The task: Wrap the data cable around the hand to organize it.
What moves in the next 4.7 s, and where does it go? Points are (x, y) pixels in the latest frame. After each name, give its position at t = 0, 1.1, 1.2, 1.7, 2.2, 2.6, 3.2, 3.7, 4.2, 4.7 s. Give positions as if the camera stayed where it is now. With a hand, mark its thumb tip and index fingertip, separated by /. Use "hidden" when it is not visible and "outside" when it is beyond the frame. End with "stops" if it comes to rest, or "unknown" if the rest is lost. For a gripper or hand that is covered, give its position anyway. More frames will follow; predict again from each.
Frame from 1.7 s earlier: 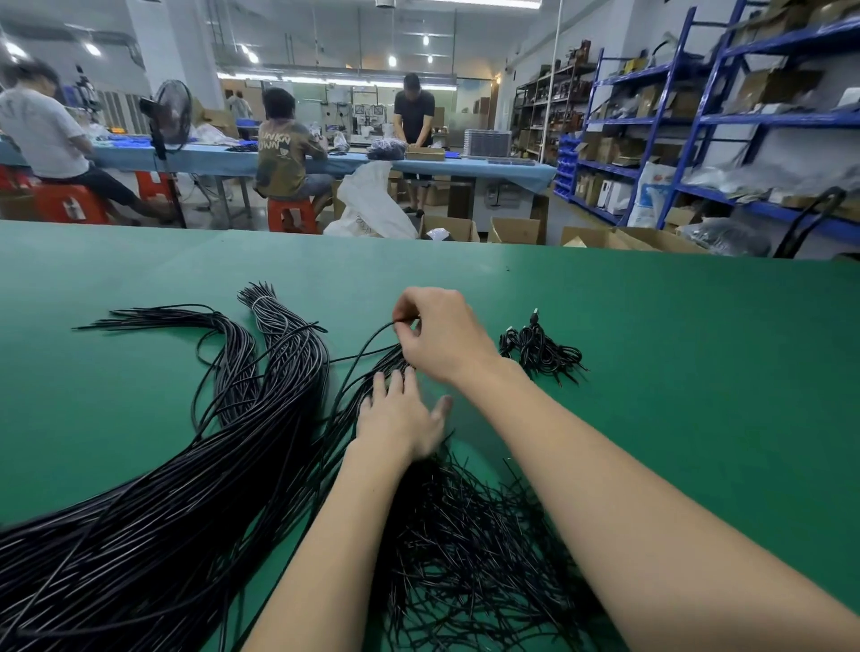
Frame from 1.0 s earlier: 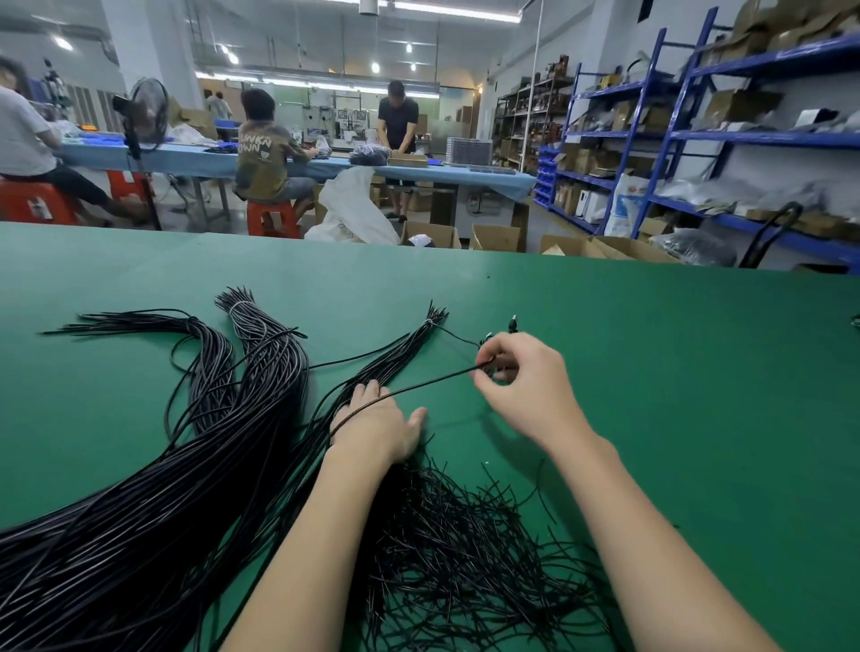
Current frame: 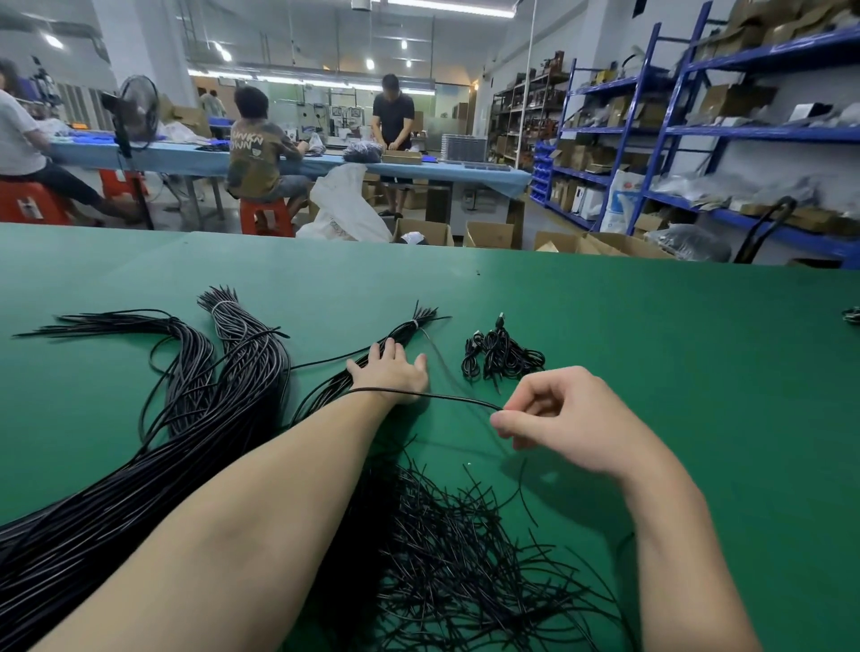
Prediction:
black USB data cable: (450, 398) (540, 461) (538, 460) (528, 442) (484, 412) (473, 427) (465, 419) (451, 375) (459, 392) (469, 411)
left hand: (420, 356)/(394, 342) (494, 379)/(497, 411) (492, 372)/(496, 399) (445, 331)/(475, 338) (447, 351)/(482, 355) (442, 335)/(492, 338) (487, 352)/(545, 408) (423, 324)/(478, 333) (444, 329)/(503, 352) (473, 358)/(516, 394)
right hand: (489, 418)/(503, 429) (562, 379)/(554, 377) (550, 379)/(538, 367) (558, 465)/(560, 474) (483, 412)/(478, 428) (470, 428)/(469, 449) (503, 395)/(508, 394) (462, 392)/(451, 388) (470, 454)/(496, 469) (484, 373)/(508, 360)

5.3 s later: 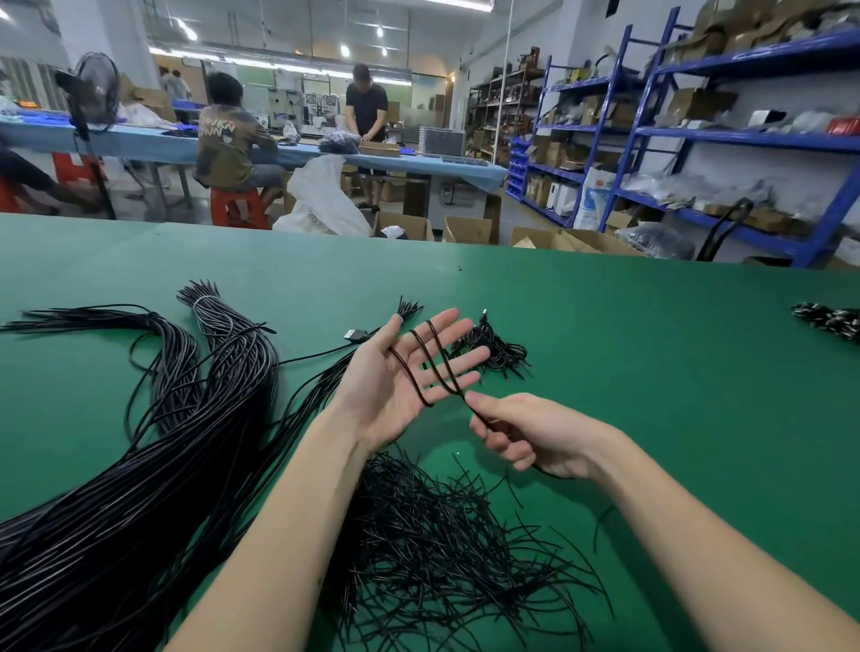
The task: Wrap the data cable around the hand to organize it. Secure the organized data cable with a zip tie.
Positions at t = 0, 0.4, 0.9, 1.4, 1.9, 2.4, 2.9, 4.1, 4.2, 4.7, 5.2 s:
black USB data cable: (435, 366) (459, 394) (438, 368) (439, 386) (443, 388) (447, 395) (467, 410) (485, 401) stops
left hand: (406, 317)/(463, 322) (453, 344)/(507, 385) (433, 327)/(468, 351) (470, 362)/(473, 368) (474, 365)/(477, 378) (480, 383)/(488, 383) (513, 437)/(519, 437) (498, 367)/(498, 382) (497, 364)/(499, 378) (507, 356)/(544, 364) (507, 401)/(525, 405)
right hand: (460, 400)/(477, 436) (498, 389)/(515, 392) (465, 351)/(461, 348) (455, 396)/(456, 376) (465, 380)/(462, 370) (473, 386)/(469, 374) (437, 382)/(438, 364) (481, 339)/(486, 358) (484, 336)/(491, 351) (494, 331)/(496, 345) (488, 352)/(489, 355)

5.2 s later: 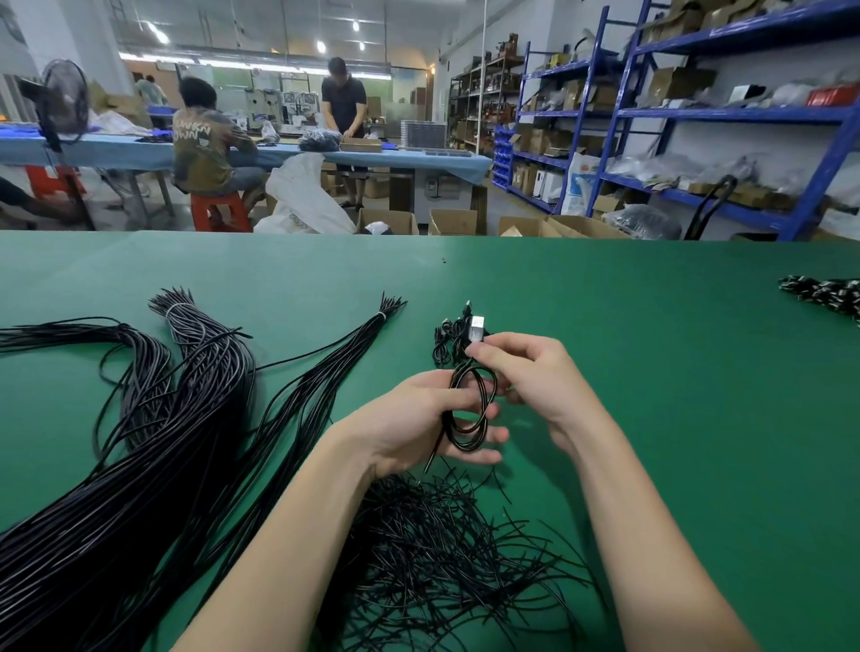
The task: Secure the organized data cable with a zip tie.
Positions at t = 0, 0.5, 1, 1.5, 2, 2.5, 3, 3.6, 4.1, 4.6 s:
black USB data cable: (468, 401) (464, 407) (429, 367) (415, 367) (457, 386) (458, 397) (467, 402) (457, 386) (423, 361) (418, 360)
left hand: (488, 394)/(508, 397) (487, 380)/(506, 396) (425, 327)/(443, 341) (424, 334)/(428, 359) (471, 375)/(478, 389) (473, 386)/(478, 405) (480, 391)/(473, 389) (476, 379)/(470, 379) (431, 351)/(427, 350) (424, 352)/(423, 349)
right hand: (468, 344)/(470, 347) (462, 354)/(457, 362) (430, 417)/(433, 430) (447, 376)/(441, 372) (458, 347)/(464, 349) (449, 356)/(465, 387) (482, 351)/(503, 388) (496, 318)/(491, 372) (490, 472)/(504, 461) (501, 467)/(511, 468)

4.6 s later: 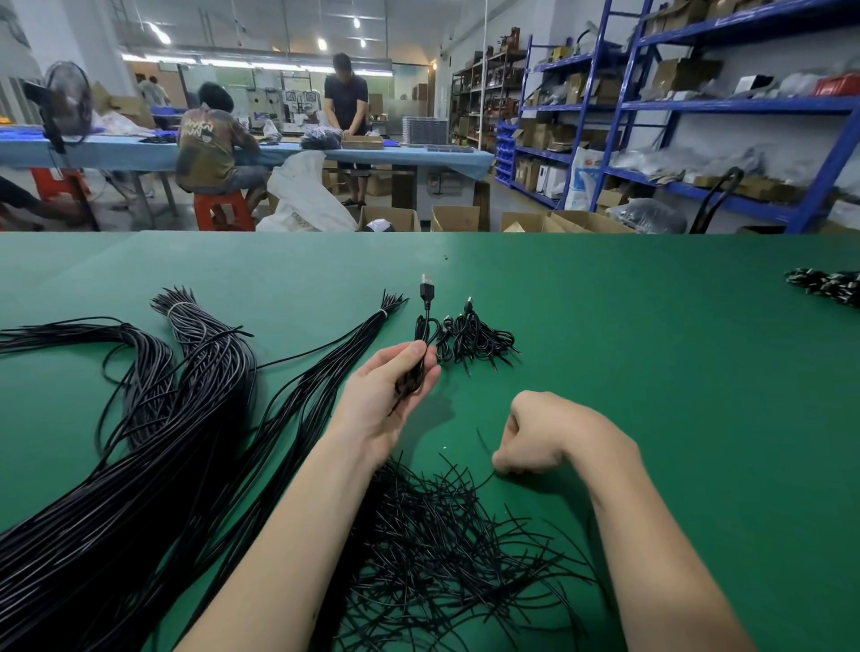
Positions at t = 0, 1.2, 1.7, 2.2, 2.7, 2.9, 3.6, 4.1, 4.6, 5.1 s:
black USB data cable: (418, 358) (455, 345) (451, 343) (456, 386) (473, 464) (465, 404) (431, 366) (433, 362) (432, 363) (445, 360)
black twist tie: (492, 460) (444, 336) (454, 339) (458, 385) (463, 432) (456, 387) (441, 360) (438, 354) stops
left hand: (424, 349)/(423, 346) (444, 339)/(450, 345) (445, 338)/(458, 338) (454, 378)/(466, 382) (467, 449)/(465, 441) (461, 398)/(456, 393) (442, 362)/(443, 356) (446, 356)/(446, 350) (450, 352)/(447, 352) (449, 358)/(451, 356)
right hand: (503, 464)/(514, 465) (454, 351)/(465, 342) (464, 355)/(465, 334) (464, 399)/(466, 381) (467, 435)/(486, 411) (464, 383)/(473, 386) (458, 361)/(466, 373) (446, 359)/(446, 355) (442, 352)/(446, 355) (450, 350)/(454, 355)

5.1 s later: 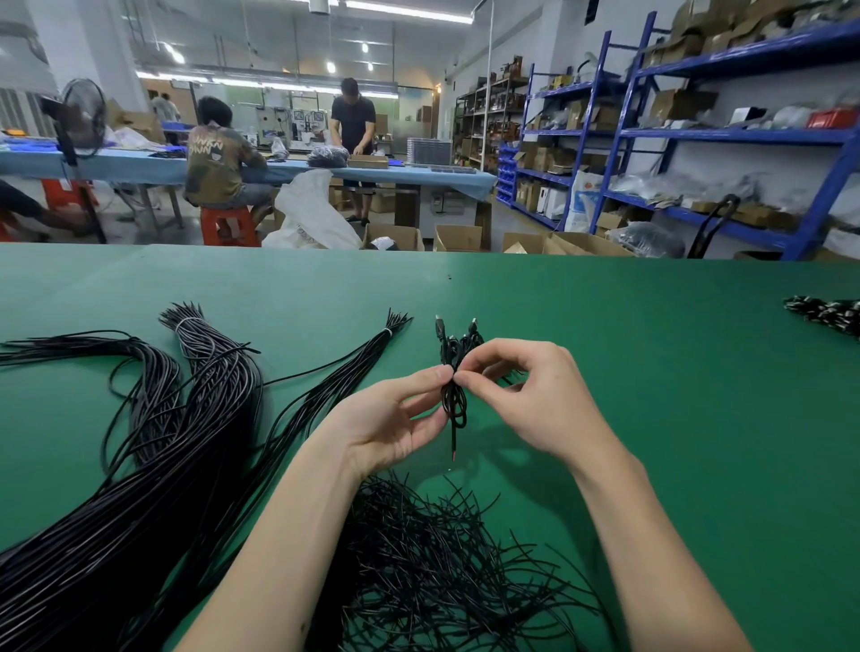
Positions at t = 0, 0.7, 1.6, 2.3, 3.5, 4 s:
black USB data cable: (453, 383) (463, 372) (459, 373) (453, 371) (452, 385) (437, 373)
left hand: (458, 381)/(459, 380) (467, 386)/(472, 370) (455, 372)/(464, 379) (454, 385)/(466, 384) (456, 381)/(468, 376) (438, 366)/(447, 370)
right hand: (458, 374)/(462, 378) (466, 363)/(469, 377) (468, 369)/(471, 372) (465, 365)/(465, 370) (461, 384)/(467, 384) (459, 372)/(466, 361)

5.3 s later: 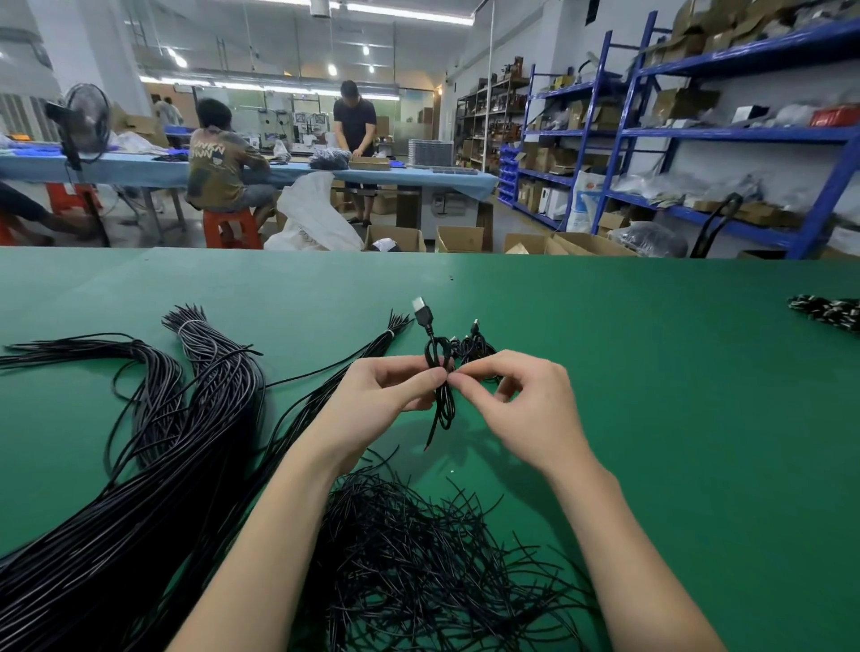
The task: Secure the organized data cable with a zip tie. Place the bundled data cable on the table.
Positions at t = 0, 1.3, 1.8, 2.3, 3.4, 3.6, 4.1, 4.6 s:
black USB data cable: (442, 376) (432, 377) (446, 381) (447, 375) (486, 353) (491, 360) stops
black twist tie: (447, 376) (442, 380) (456, 381) (453, 376) (489, 353) (494, 361) hidden hidden
left hand: (444, 372)/(455, 364) (435, 373)/(445, 372) (450, 377)/(455, 357) (446, 369)/(445, 355) (424, 376)/(429, 381) (429, 379)/(432, 383) (423, 386)/(430, 391) (382, 398)/(387, 394)
right hand: (452, 374)/(456, 381) (449, 385)/(446, 386) (458, 382)/(460, 394) (451, 380)/(454, 387) (488, 346)/(498, 340) (501, 369)/(504, 358) (452, 421)/(451, 423) (431, 432)/(432, 436)

